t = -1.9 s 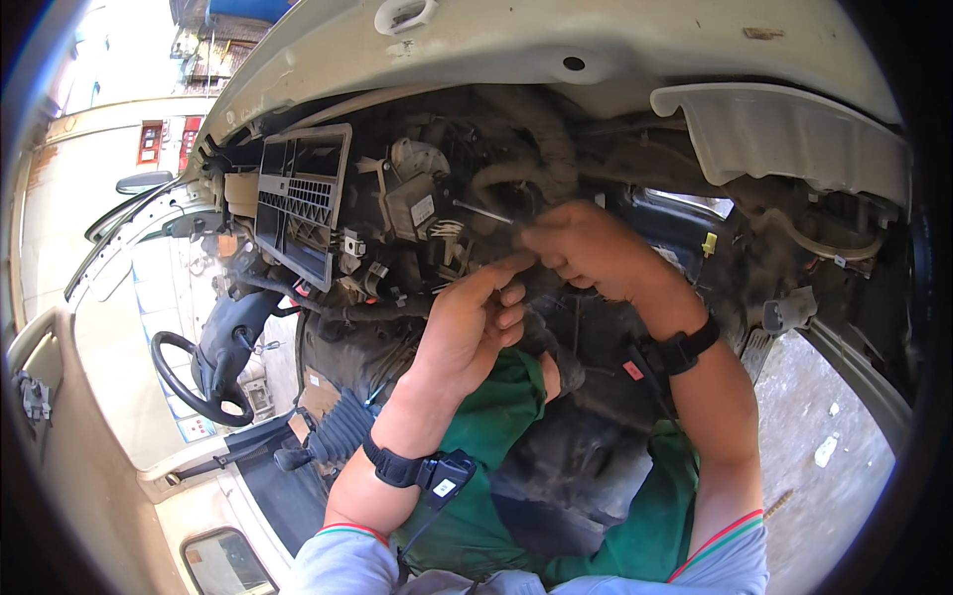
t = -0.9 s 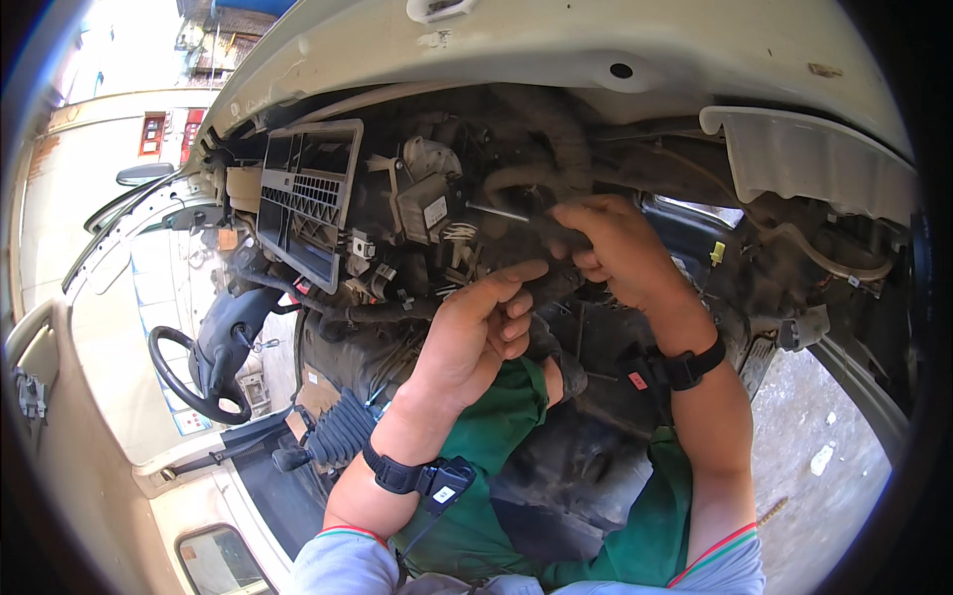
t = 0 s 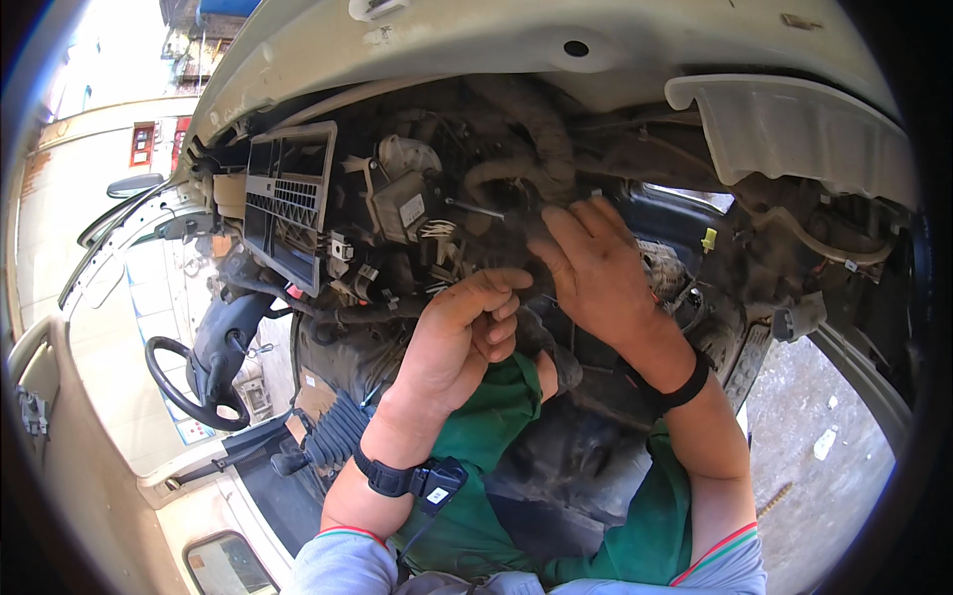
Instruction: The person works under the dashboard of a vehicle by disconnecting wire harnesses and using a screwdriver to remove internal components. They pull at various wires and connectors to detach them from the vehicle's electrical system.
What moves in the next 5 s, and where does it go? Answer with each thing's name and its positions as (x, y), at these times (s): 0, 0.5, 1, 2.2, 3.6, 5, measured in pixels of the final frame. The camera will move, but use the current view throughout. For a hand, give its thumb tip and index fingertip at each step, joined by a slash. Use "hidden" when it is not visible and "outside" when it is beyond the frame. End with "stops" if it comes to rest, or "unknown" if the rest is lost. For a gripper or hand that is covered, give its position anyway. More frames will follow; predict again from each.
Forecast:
left hand: (501, 294)/(525, 281) (505, 295)/(526, 283) (501, 296)/(525, 286) (433, 208)/(446, 196) stops
right hand: (541, 243)/(552, 222) (547, 230)/(555, 215) (553, 221)/(563, 211) (550, 240)/(553, 224) (547, 235)/(555, 213) (546, 249)/(553, 232)

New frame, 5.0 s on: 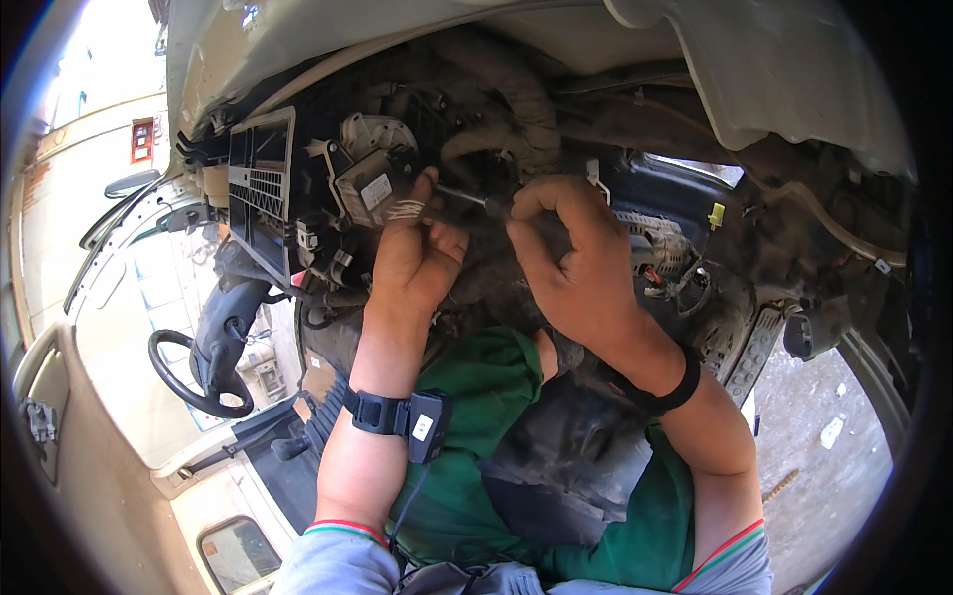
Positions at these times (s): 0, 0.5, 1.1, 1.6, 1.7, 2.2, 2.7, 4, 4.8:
black-handled screwdriver: (499, 207) (549, 194) (486, 180) (412, 158) (408, 157) (414, 152) (426, 146) (489, 125) (517, 106)
left hand: (418, 181)/(428, 172) (424, 179)/(433, 168) (437, 213)/(448, 210) (427, 252)/(436, 248) (422, 252)/(433, 250) (430, 259)/(439, 251) (424, 256)/(439, 246) (413, 266)/(426, 281) (407, 296)/(412, 320)
right hand: (527, 226)/(534, 207) (576, 217)/(589, 200) (517, 205)/(543, 166) (430, 180)/(452, 143) (428, 179)/(451, 142) (441, 168)/(462, 133) (452, 148)/(475, 123) (489, 149)/(526, 134) (529, 133)/(552, 116)

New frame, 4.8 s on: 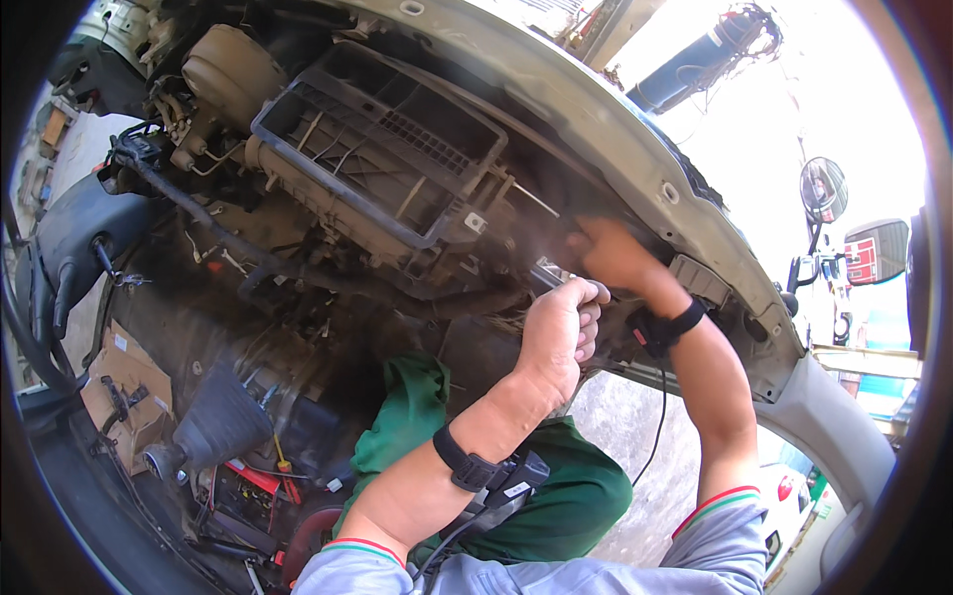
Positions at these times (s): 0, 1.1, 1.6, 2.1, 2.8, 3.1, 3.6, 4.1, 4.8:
right hand: (572, 240)/(577, 237) (569, 256)/(572, 242) (580, 247)/(589, 234) (582, 254)/(594, 236) (579, 247)/(582, 240) (583, 232)/(571, 239) (583, 229)/(565, 240) (587, 226)/(577, 222) (592, 228)/(579, 232)

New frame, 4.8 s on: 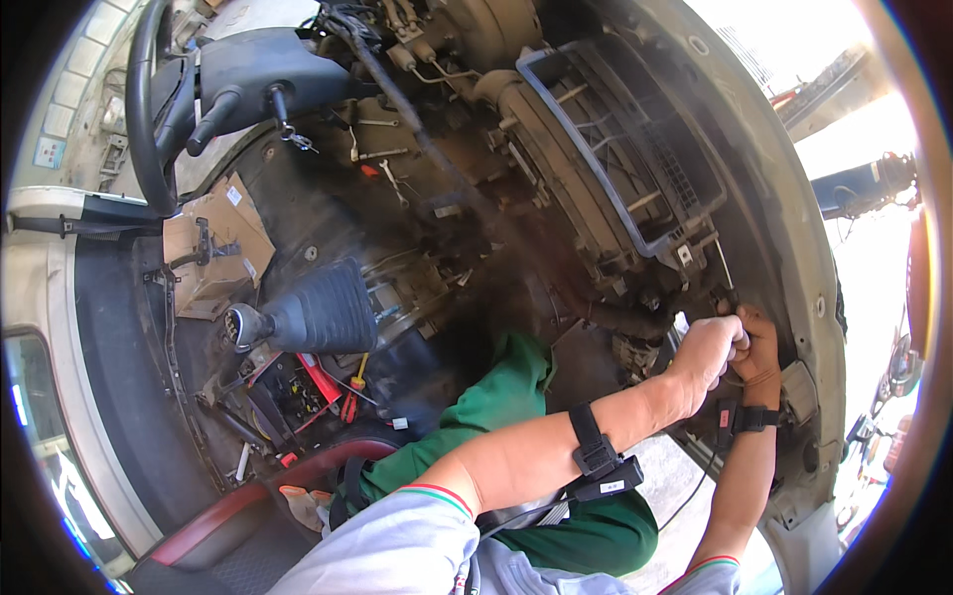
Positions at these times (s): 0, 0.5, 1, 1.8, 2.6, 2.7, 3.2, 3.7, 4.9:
left hand: (739, 332)/(743, 345) (739, 332)/(742, 346) (738, 329)/(740, 342) (739, 331)/(741, 344) (738, 333)/(741, 345) (738, 334)/(742, 346) (739, 335)/(742, 347) (738, 332)/(742, 344) (718, 320)/(722, 332)
right hand: (746, 304)/(733, 302) (740, 298)/(729, 297) (732, 303)/(729, 293) (734, 304)/(728, 301) (734, 308)/(741, 300) (727, 316)/(729, 311) (728, 328)/(737, 312) (734, 326)/(744, 311) (751, 312)/(749, 308)

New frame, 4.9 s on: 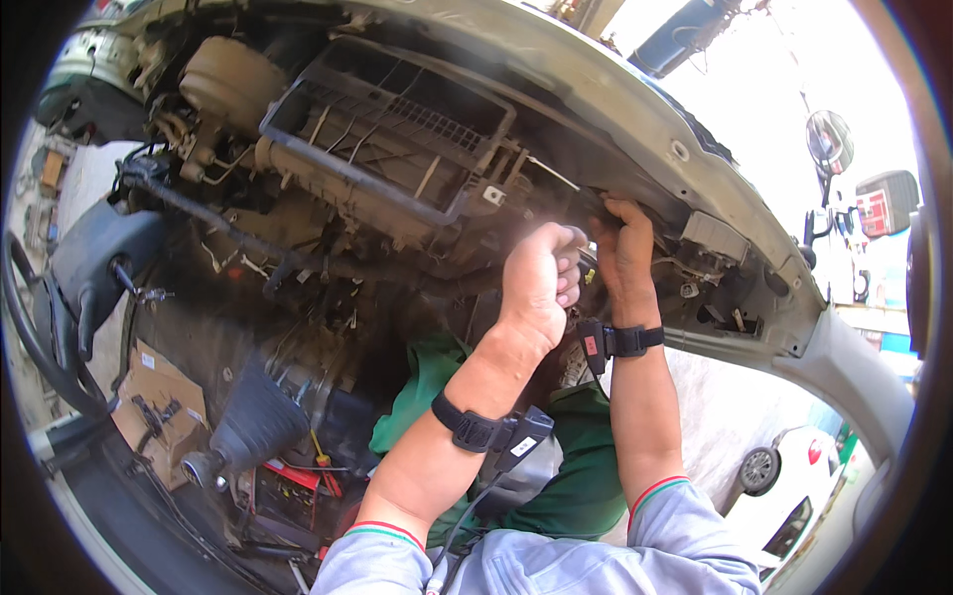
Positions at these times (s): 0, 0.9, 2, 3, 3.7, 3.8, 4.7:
black-handled screwdriver: (587, 195) (573, 191) (577, 183) (560, 186) (556, 186) (562, 185) (588, 183)
left hand: (565, 232)/(576, 241) (540, 221)/(543, 221) (500, 156)/(510, 144) (502, 157)/(501, 143) unknown
right hand: (615, 196)/(612, 193) (595, 189)/(591, 189) (580, 200)/(587, 184) (576, 189)/(569, 196) (583, 187)/(570, 191) (588, 186)/(577, 190) (599, 197)/(603, 188)

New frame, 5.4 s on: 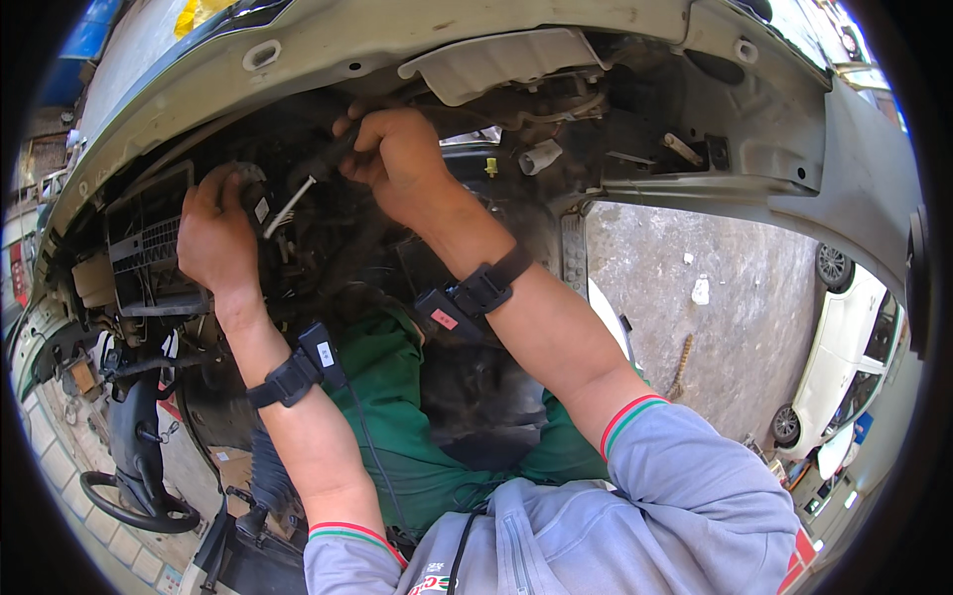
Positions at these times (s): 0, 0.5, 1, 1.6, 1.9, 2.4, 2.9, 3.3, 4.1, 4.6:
black-handled screwdriver: (319, 170) (348, 260) (544, 293) (473, 302) (441, 305) (403, 259) (383, 276) (425, 322) (298, 315) (301, 304)
left hand: (229, 178)/(224, 171) (210, 166)/(233, 163) (272, 213)/(272, 188) (482, 293)/(467, 272) (468, 305)/(456, 279) (426, 304)/(425, 273) (427, 319)/(427, 279) (450, 297)/(456, 296) (296, 282)/(304, 285) (300, 271)/(306, 275)
right hand: (358, 140)/(357, 119) (299, 218)/(309, 229) (536, 195)/(536, 219) (478, 254)/(466, 266) (451, 248)/(435, 252) (411, 285)/(412, 267) (397, 305)/(398, 282) (399, 251)/(397, 255) (261, 232)/(296, 194) (266, 238)/(293, 215)

